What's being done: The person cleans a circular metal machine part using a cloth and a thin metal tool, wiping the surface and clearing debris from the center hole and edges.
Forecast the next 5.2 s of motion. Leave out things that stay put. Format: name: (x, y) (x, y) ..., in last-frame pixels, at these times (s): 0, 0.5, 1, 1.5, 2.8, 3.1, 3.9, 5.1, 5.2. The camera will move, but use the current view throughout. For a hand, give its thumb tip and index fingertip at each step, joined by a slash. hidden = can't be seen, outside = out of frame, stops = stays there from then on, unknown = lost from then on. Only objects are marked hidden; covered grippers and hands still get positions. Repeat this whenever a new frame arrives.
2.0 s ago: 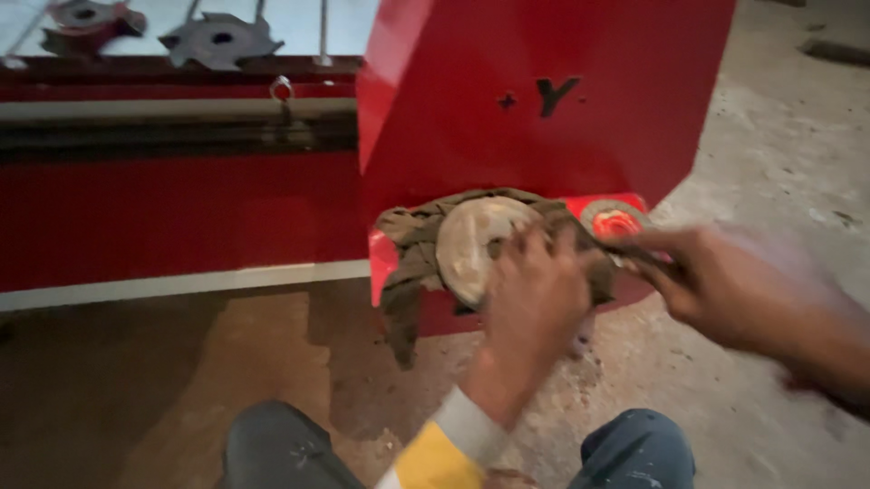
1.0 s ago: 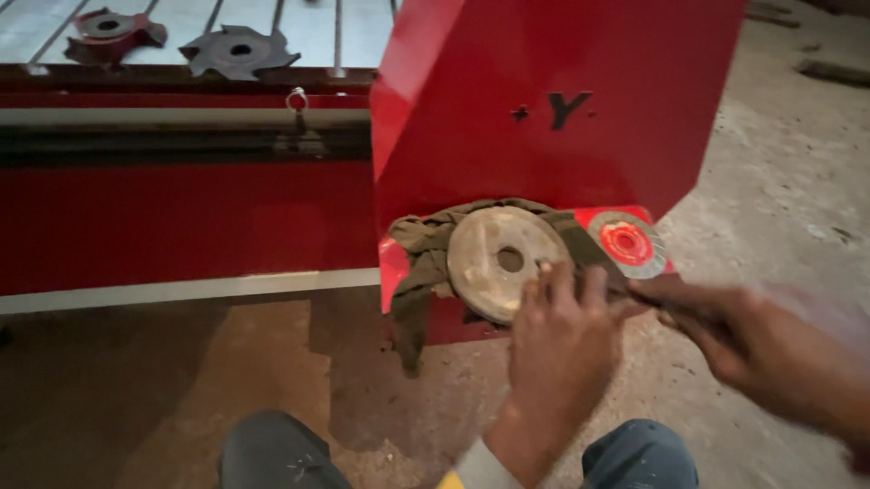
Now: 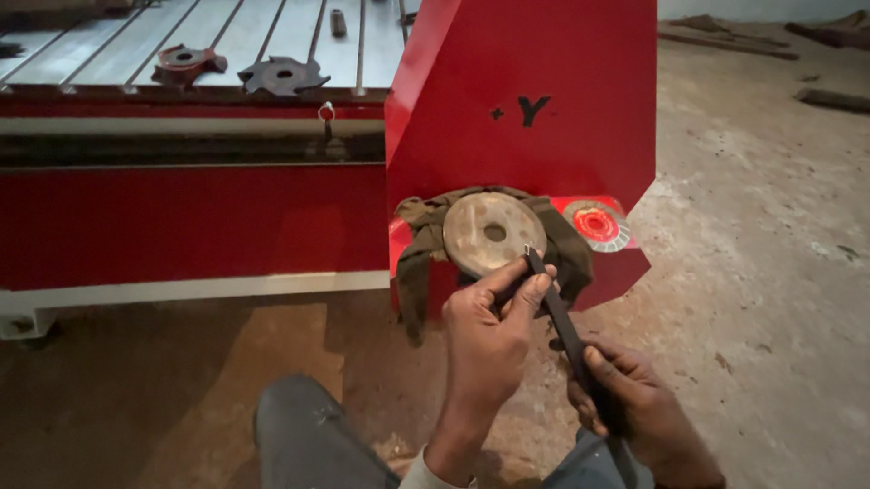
long dark metal chisel: (576, 353) (556, 377) (558, 380) (557, 350) (549, 282) (541, 282) (545, 270) (534, 256) (546, 285)
left hand: (542, 275)/(546, 258) (542, 303)/(530, 261) (541, 306)/(528, 261) (493, 267)/(490, 256) (499, 267)/(473, 215) (502, 274)/(471, 220) (503, 272)/(470, 219) (499, 249)/(462, 207) (510, 281)/(469, 231)
right hand: (589, 355)/(558, 359) (573, 379)/(546, 376) (574, 381)/(543, 370) (557, 377)/(557, 331) (548, 292)/(526, 254) (541, 295)/(521, 250) (546, 285)/(525, 245) (535, 271)/(515, 235) (546, 298)/(521, 257)

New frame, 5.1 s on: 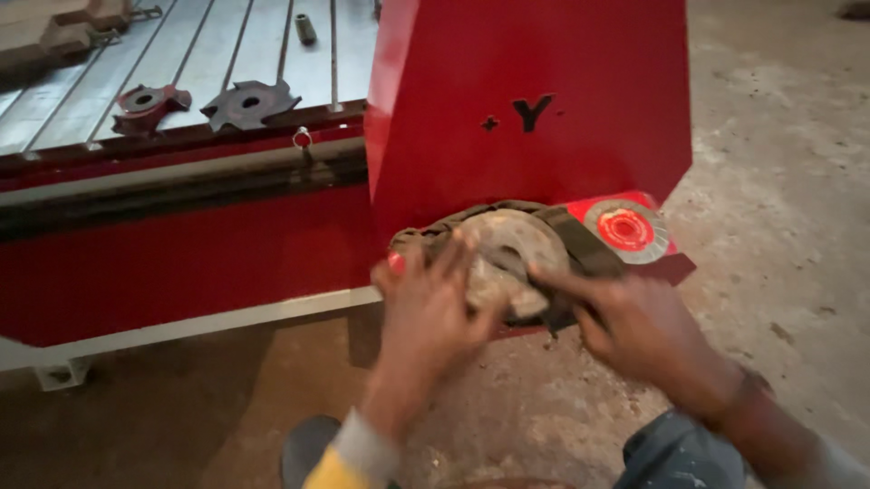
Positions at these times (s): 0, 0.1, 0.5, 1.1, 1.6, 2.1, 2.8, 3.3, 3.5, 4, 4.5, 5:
long dark metal chisel: (564, 293) (583, 335) (580, 336) (567, 298) (562, 279) (573, 281) (600, 334) (577, 307) (576, 300) (582, 330) (580, 327) (577, 305)
left hand: (519, 295)/(470, 239) (536, 338)/(481, 272) (532, 336)/(479, 272) (520, 300)/(469, 243) (525, 271)/(475, 220) (537, 285)/(483, 224) (562, 333)/(500, 259) (547, 310)/(488, 241) (540, 300)/(484, 236) (547, 333)/(488, 257) (549, 323)/(488, 248) (545, 307)/(482, 231)
right hand: (567, 308)/(538, 266) (585, 348)/(547, 300) (588, 351)/(546, 300) (572, 310)/(540, 269) (576, 302)/(550, 256) (591, 304)/(565, 260) (602, 353)/(574, 298) (583, 330)/(559, 278) (578, 317)/(556, 273) (585, 348)/(560, 300) (578, 340)/(555, 284) (573, 328)/(553, 276)

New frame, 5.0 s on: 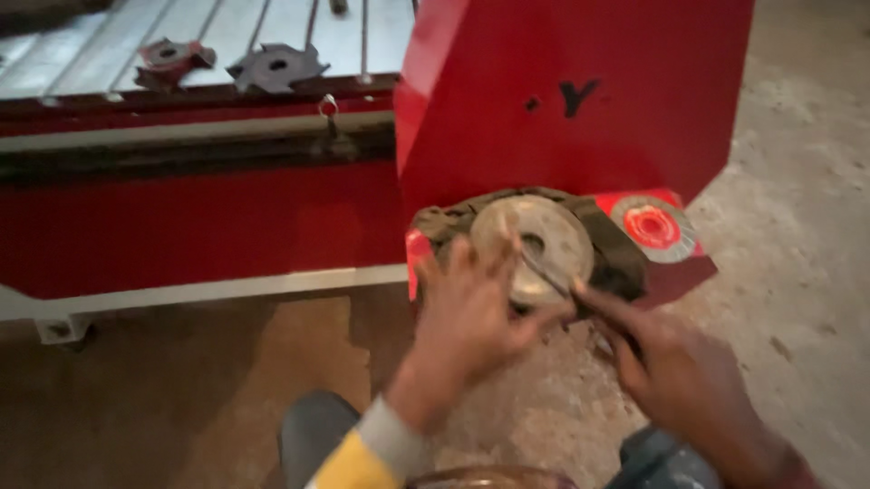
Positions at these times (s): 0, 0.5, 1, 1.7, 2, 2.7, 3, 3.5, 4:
long dark metal chisel: (601, 316) (584, 304) (572, 285) (591, 341) (582, 327) (580, 301) (603, 342) (597, 316) (579, 301)
left hand: (570, 316)/(510, 233) (555, 291)/(497, 226) (541, 280)/(489, 216) (555, 337)/(493, 259) (552, 331)/(490, 260) (554, 294)/(494, 228) (567, 337)/(499, 259) (560, 317)/(497, 242) (551, 290)/(492, 225)
right hand: (593, 339)/(577, 284) (583, 319)/(562, 274) (582, 305)/(553, 263) (581, 357)/(557, 305) (584, 339)/(556, 297) (587, 315)/(560, 273) (590, 356)/(570, 304) (594, 338)/(577, 289) (585, 315)/(560, 274)

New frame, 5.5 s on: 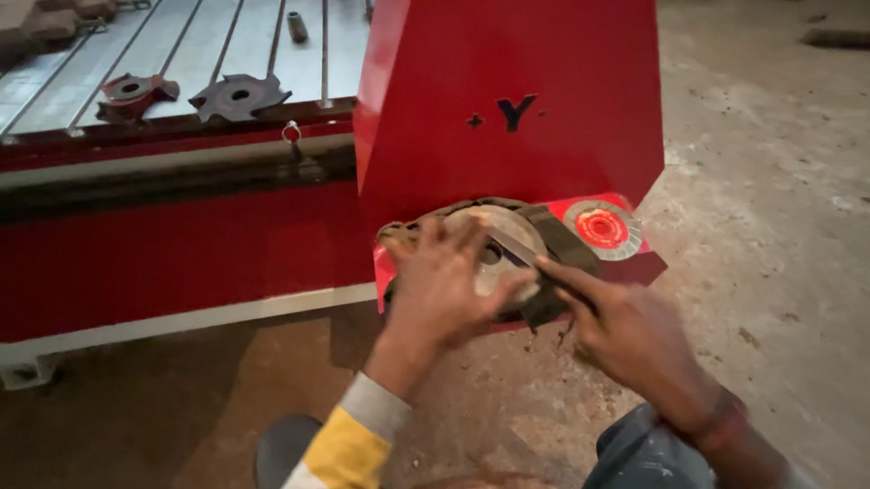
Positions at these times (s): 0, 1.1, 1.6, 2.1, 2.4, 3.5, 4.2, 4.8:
long dark metal chisel: (565, 287) (584, 287) (573, 282) (569, 263) (588, 298) (572, 271) (590, 302) (574, 271)
left hand: (535, 274)/(484, 219) (558, 292)/(509, 222) (552, 275)/(501, 213) (553, 257)/(502, 200) (568, 297)/(513, 229) (555, 267)/(498, 209) (561, 304)/(506, 236) (556, 269)/(500, 221)
right hand: (561, 293)/(539, 256) (587, 315)/(572, 259) (575, 311)/(557, 251) (572, 276)/(556, 243) (587, 327)/(571, 271) (580, 290)/(557, 251) (585, 323)/(567, 270) (585, 294)/(562, 250)

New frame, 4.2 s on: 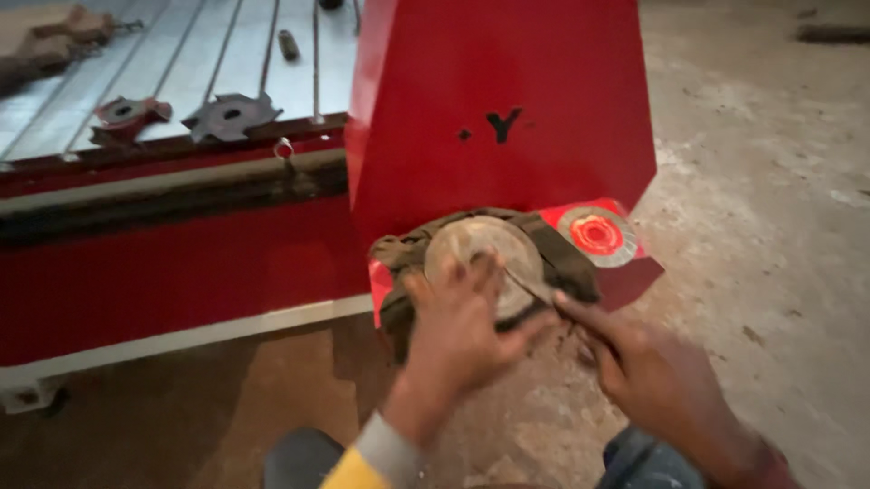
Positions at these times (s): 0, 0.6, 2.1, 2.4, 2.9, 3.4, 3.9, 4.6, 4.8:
long dark metal chisel: (579, 322) (562, 290) (578, 307) (583, 334) (579, 333) (614, 352) (580, 440) (573, 419) (571, 403)
left hand: (550, 326)/(493, 258) (543, 290)/(487, 243) (557, 309)/(500, 238) (557, 329)/(500, 257) (552, 326)/(491, 255) (505, 328)/(477, 271) (495, 353)/(495, 316) (491, 339)/(473, 298) (489, 336)/(469, 299)
right hand: (577, 343)/(556, 290) (574, 313)/(549, 269) (580, 325)/(561, 280) (577, 345)/(560, 293) (575, 347)/(553, 297) (621, 365)/(596, 329) (608, 431)/(555, 409) (597, 420)/(564, 390) (591, 408)/(578, 401)

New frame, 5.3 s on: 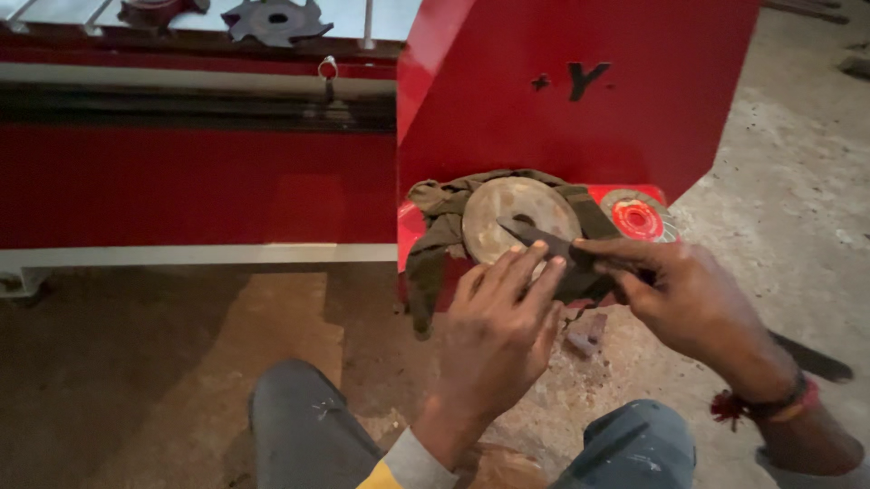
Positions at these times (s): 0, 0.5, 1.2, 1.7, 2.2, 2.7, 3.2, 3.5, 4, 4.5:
long dark metal chisel: (628, 268) (576, 252) (567, 241) (568, 228) (568, 224) (586, 254) (580, 259) (579, 236) (579, 252) (647, 275)
left hand: (553, 312)/(553, 262) (550, 304)/(524, 242) (522, 254)/(521, 209) (527, 239)/(522, 206) (524, 238)/(527, 201) (533, 253)/(537, 219) (539, 253)/(535, 219) (524, 237)/(530, 208) (524, 259)/(533, 217) (554, 252)/(563, 223)
right hand: (607, 273)/(582, 242) (600, 257)/(573, 233) (592, 253)/(575, 229) (596, 239)/(572, 215) (599, 242)/(578, 213) (605, 266)/(581, 240) (614, 277)/(587, 250) (606, 255)/(583, 227) (605, 266)/(579, 236) (618, 293)/(610, 244)

